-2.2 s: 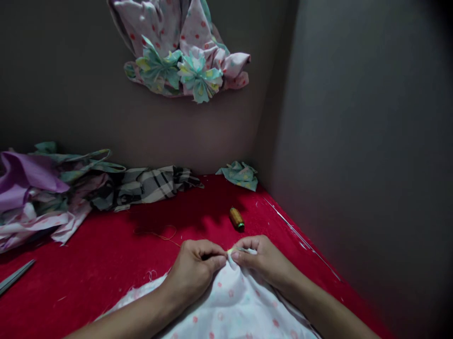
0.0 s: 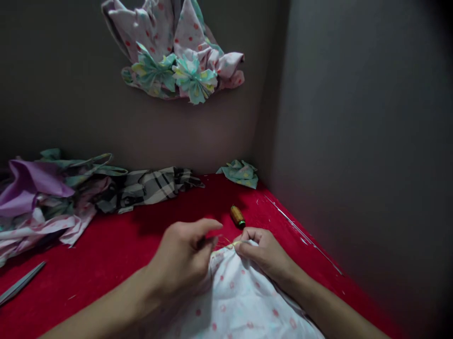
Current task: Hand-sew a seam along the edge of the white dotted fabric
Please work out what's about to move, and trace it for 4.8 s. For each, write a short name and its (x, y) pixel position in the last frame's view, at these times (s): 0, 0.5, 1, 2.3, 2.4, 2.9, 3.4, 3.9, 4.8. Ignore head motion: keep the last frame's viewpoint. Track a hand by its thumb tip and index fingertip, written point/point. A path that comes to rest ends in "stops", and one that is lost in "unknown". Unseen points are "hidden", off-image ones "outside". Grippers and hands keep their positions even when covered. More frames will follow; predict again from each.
white fabric with pink dots: (235, 299) (217, 301) (216, 303) (218, 299) (220, 299) (234, 303) (230, 295) (239, 302) (215, 302)
sewing needle with orange thread: (214, 245) (179, 209) hidden (198, 291) (200, 282) (227, 250) (229, 258) (231, 266) hidden
left hand: (214, 241)/(223, 234) (186, 214)/(184, 223) unknown
right hand: (237, 246)/(244, 249) (238, 247)/(243, 249) (237, 247)/(244, 248) (238, 247)/(239, 248) (236, 249)/(238, 253) (235, 245)/(234, 250) stops

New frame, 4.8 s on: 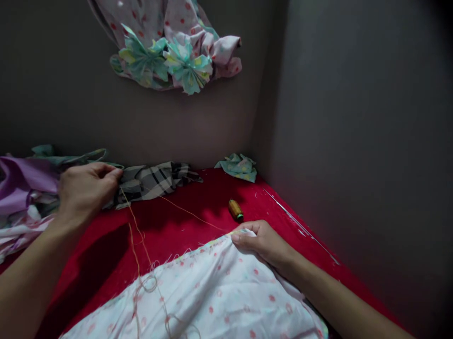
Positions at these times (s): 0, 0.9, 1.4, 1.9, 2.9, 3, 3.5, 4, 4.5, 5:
white fabric with pink dots: (212, 294) (226, 290) (231, 293) (232, 293) (228, 293) (228, 293) (229, 295) (232, 299) (217, 296) (210, 298)
sewing needle with orange thread: hidden (203, 234) (227, 245) (227, 243) (226, 241) (226, 241) (227, 240) (226, 239) (170, 187) (163, 218)

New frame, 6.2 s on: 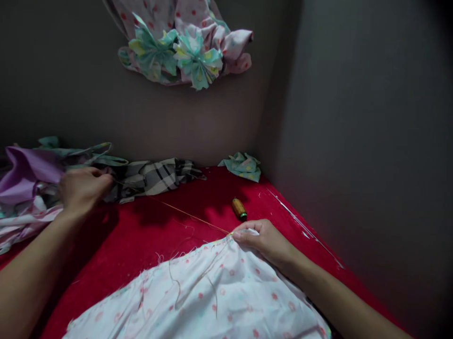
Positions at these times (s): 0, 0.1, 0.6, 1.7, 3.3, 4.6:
white fabric with pink dots: (212, 294) (212, 294) (219, 293) (213, 295) (224, 290) (239, 289)
sewing needle with orange thread: (163, 204) (169, 213) (223, 239) (192, 223) hidden (237, 242)
left hand: (119, 184)/(113, 191) (120, 191)/(115, 195) (219, 236)/(226, 234) (177, 198)/(180, 194) (208, 208)/(210, 205) (229, 247)/(241, 256)
right hand: (233, 235)/(233, 239) (233, 236)/(233, 240) (233, 236)/(232, 239) (233, 235)/(233, 239) (241, 231)/(248, 240) (250, 239)/(251, 243)

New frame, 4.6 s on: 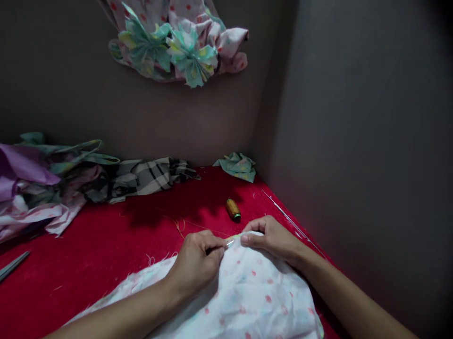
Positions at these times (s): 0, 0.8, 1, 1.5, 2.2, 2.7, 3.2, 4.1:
white fabric with pink dots: (230, 292) (225, 294) (225, 295) (225, 300) (211, 295) (205, 291) (219, 283) (213, 285)
sewing needle with orange thread: (229, 243) (229, 239) (228, 237) (229, 237) (174, 198) (191, 223) (209, 249) (194, 288)
left hand: (222, 248)/(233, 258) (225, 247)/(233, 250) (225, 241)/(224, 238) (225, 241)/(229, 247) (162, 188)/(161, 186) unknown
right hand: (242, 240)/(244, 244) (234, 241)/(234, 243) (230, 239)/(231, 241) (229, 242)/(229, 244) (229, 234)/(229, 237) stops

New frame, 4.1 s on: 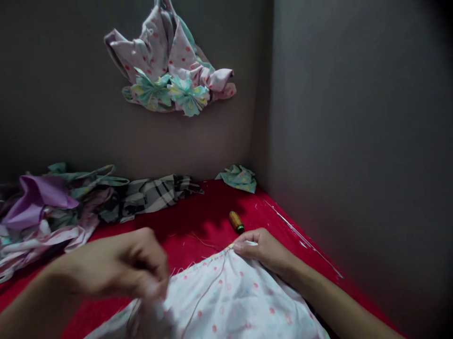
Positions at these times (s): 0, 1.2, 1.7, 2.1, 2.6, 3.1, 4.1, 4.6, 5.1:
white fabric with pink dots: (219, 299) (218, 302) (229, 302) (216, 304) (233, 305) (215, 306) (236, 302) stops
sewing needle with orange thread: (200, 299) (212, 280) (218, 256) (221, 256) (225, 255) (129, 225) (232, 257) (231, 256) (236, 256)
left hand: (155, 284)/(148, 292) (186, 269)/(175, 281) (217, 251)/(209, 259) unknown
right hand: (234, 248)/(232, 252) (234, 249)/(232, 252) (233, 249)/(231, 252) (234, 248)/(232, 251) (233, 248)/(231, 251) (234, 247)/(232, 250) (246, 252)/(248, 256) (245, 251)/(251, 257) (247, 252)/(248, 253)

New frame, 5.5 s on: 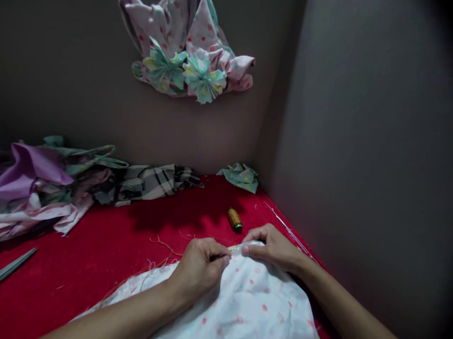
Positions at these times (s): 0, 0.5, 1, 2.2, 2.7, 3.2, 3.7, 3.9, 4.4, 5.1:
white fabric with pink dots: (232, 299) (232, 298) (232, 298) (231, 297) (231, 299) (207, 297) (212, 294) (214, 293) (205, 297) (210, 295)
sewing needle with orange thread: (233, 252) (233, 252) (233, 251) (229, 243) (218, 232) (159, 198) (212, 230) (213, 231) (166, 210) (209, 226)
left hand: (228, 258)/(234, 266) (227, 258)/(235, 267) (227, 257)/(235, 266) (227, 244)/(230, 233) (218, 225)/(217, 233) (99, 163)/(94, 158) (203, 226)/(207, 223) (209, 230)/(204, 241) (120, 184)/(108, 192) (204, 226)/(200, 236)
right hand: (243, 250)/(243, 252) (243, 250)/(243, 252) (242, 250)/(241, 252) (233, 248)/(232, 248) (232, 242)/(230, 244) stops

